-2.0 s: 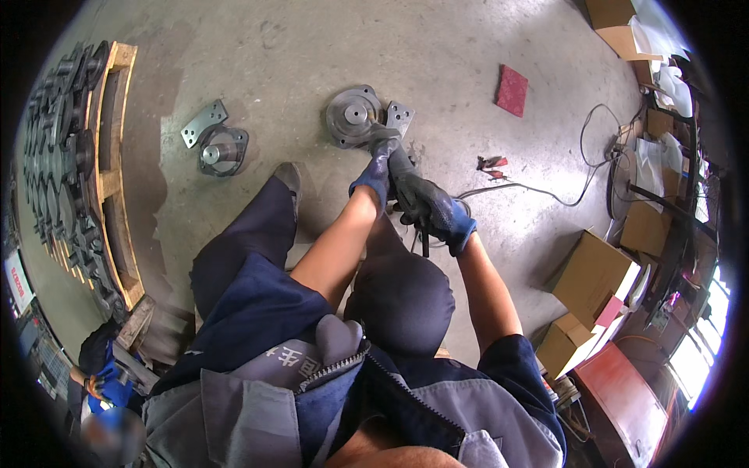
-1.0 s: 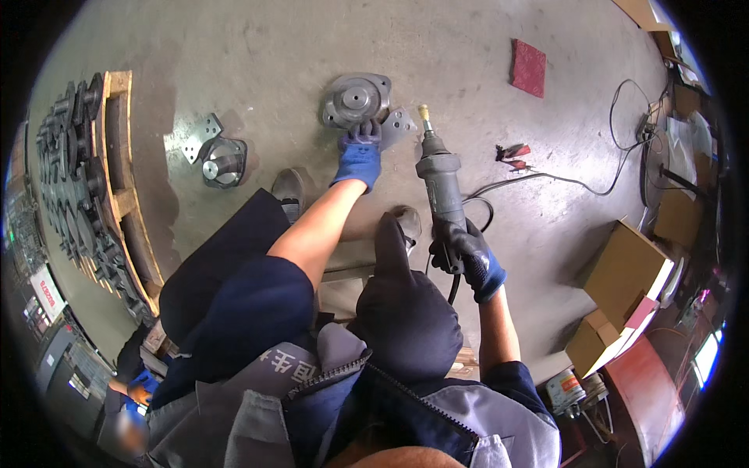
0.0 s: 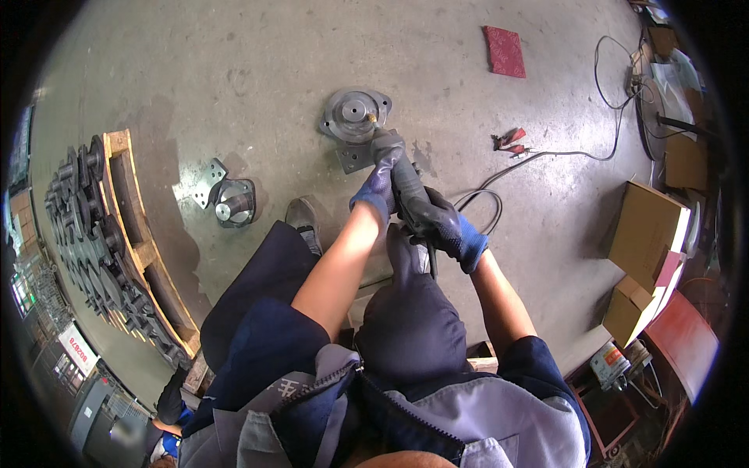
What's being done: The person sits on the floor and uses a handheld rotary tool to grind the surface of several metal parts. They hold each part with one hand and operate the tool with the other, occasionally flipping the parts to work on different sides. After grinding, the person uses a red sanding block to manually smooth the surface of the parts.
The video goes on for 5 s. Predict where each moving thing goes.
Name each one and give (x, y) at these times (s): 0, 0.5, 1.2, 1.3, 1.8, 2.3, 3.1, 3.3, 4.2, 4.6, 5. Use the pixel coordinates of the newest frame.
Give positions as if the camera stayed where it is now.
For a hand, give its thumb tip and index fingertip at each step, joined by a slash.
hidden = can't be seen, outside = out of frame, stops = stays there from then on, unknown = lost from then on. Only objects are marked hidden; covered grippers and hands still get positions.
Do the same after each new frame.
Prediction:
grey handheld rotary grinder: (405, 180) (407, 176) (409, 168) (408, 165) (411, 168) (408, 160) (410, 167) (408, 159) (409, 171) stops
left hand: (394, 149)/(411, 162) (394, 143)/(413, 157) (393, 134)/(415, 145) (392, 132)/(413, 141) (395, 136)/(412, 144) (392, 126)/(413, 135) (394, 133)/(415, 144) (393, 124)/(406, 133) (392, 137)/(414, 146) stops
right hand: (417, 203)/(412, 187) (415, 208)/(412, 190) (416, 199)/(415, 188) (416, 205)/(413, 189) (415, 197)/(414, 191) (414, 179)/(411, 180) (413, 193)/(411, 194) (412, 191)/(409, 185) (416, 191)/(413, 194) (417, 203)/(413, 188) (421, 196)/(414, 188)

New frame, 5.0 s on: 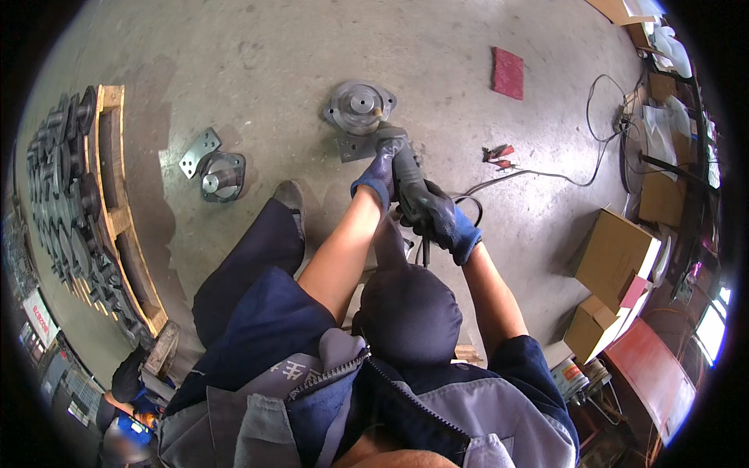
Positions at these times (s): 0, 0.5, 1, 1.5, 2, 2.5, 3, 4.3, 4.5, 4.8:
grey handheld rotary grinder: (406, 171) (415, 179) (422, 178) (417, 172) (453, 161) (453, 207) (423, 204) (407, 162) (407, 160) (425, 175)
round metal flange with drilled bracket: (359, 115) (359, 115) (359, 115) (359, 115) (359, 115) (361, 125) (367, 154) stops
left hand: (393, 136)/(411, 148) (404, 143)/(424, 155) (413, 142)/(428, 158) (409, 136)/(425, 151) (448, 146)/(444, 148) (364, 121)/(358, 102) (372, 176)/(351, 148) (375, 171)/(358, 149) stops
right hand: (417, 191)/(408, 184) (426, 204)/(418, 187) (428, 204)/(421, 187) (429, 200)/(423, 183) (461, 180)/(445, 175) (456, 238)/(455, 221) (430, 230)/(431, 202) (417, 185)/(421, 151) (420, 186)/(422, 153) (432, 196)/(435, 163)

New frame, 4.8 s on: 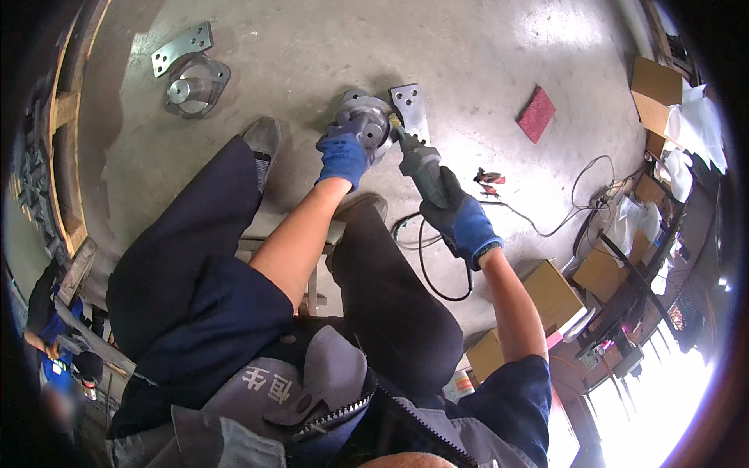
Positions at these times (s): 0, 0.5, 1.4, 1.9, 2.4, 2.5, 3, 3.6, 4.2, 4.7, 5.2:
grey handheld rotary grinder: (428, 178) (429, 175) (427, 177) (430, 169) (431, 167) (436, 179) (421, 200) (396, 207) (396, 217) (395, 201) (425, 180)
left hand: (371, 149)/(362, 117) (371, 144)/(364, 119) (422, 167)/(442, 154) (425, 165)/(442, 144) (425, 160)/(441, 145) (429, 168)/(445, 154) (417, 189)/(434, 181) (402, 194)/(416, 191) (399, 209)/(414, 207) (399, 193)/(413, 190) (424, 169)/(439, 160)
right hand: (428, 204)/(443, 169) (434, 206)/(446, 166) (428, 199)/(439, 168) (432, 194)/(442, 163) (435, 192)/(444, 161) (436, 200)/(445, 169) (413, 221)/(431, 188) (385, 226)/(409, 204) (383, 239)/(404, 217) (384, 224)/(409, 197) (420, 204)/(437, 174)

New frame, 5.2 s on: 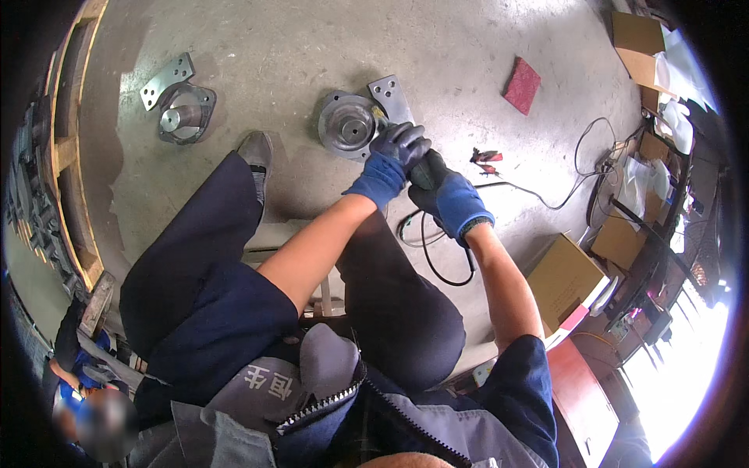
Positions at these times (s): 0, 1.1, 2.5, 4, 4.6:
grey handheld rotary grinder: (418, 167) (417, 152) (429, 225) (421, 214) (404, 226)
round metal flange with drilled bracket: (183, 106) (183, 106) (183, 106) (355, 103) (361, 111)
left hand: (416, 157)/(428, 146) (413, 148)/(424, 127) (299, 50)/(282, 23) (379, 115)/(356, 94) (327, 108)/(307, 98)
right hand: (415, 191)/(428, 159) (423, 174)/(428, 143) (425, 236)/(422, 231) (418, 231)/(414, 222) (405, 247)/(400, 235)

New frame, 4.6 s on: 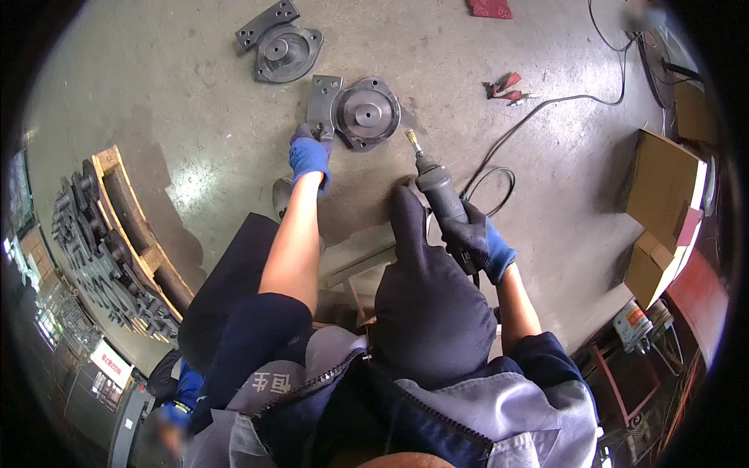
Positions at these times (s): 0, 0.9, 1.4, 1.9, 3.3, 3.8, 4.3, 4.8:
grey handheld rotary grinder: (442, 199) (425, 169) (434, 167) (436, 159) (424, 187) (424, 186) (424, 175) (430, 185)
left hand: (328, 128)/(308, 129) (415, 136)/(430, 137) (417, 137)/(431, 146) (405, 137)/(375, 138) (416, 152)/(429, 163) (417, 152)/(425, 160) (420, 143)/(429, 150) (425, 152)/(433, 160)
right hand: (446, 221)/(446, 209) (449, 176)/(427, 178) (450, 200)/(442, 191) (453, 196)/(446, 195) (428, 221)/(433, 211) (427, 215)/(430, 206) (427, 206)/(431, 195) (431, 227)/(429, 214)

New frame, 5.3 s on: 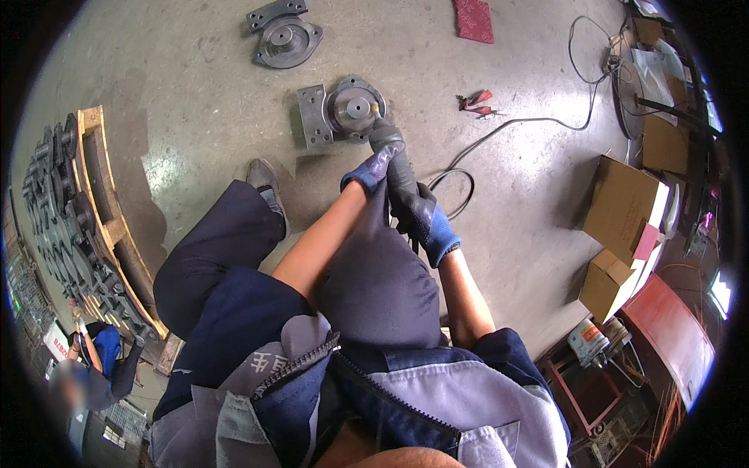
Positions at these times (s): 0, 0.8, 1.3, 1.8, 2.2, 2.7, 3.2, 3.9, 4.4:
grey handheld rotary grinder: (399, 167) (408, 154) (413, 157) (417, 154) (414, 145) (417, 162) (413, 169) (407, 176) (409, 166)
left hand: (398, 142)/(401, 152) (393, 127)/(409, 142) (400, 133)/(419, 151) (406, 127)/(423, 147) (398, 118)/(413, 129) (403, 135)/(416, 148) (403, 142)/(418, 157) (397, 153)/(410, 171) (401, 141)/(416, 161)
right hand: (401, 195)/(402, 192) (412, 177)/(413, 173) (420, 179)/(419, 176) (423, 177)/(423, 174) (423, 171)/(423, 159) (425, 184)/(424, 181) (419, 191)/(419, 188) (411, 199)/(411, 197) (411, 188)/(412, 188)

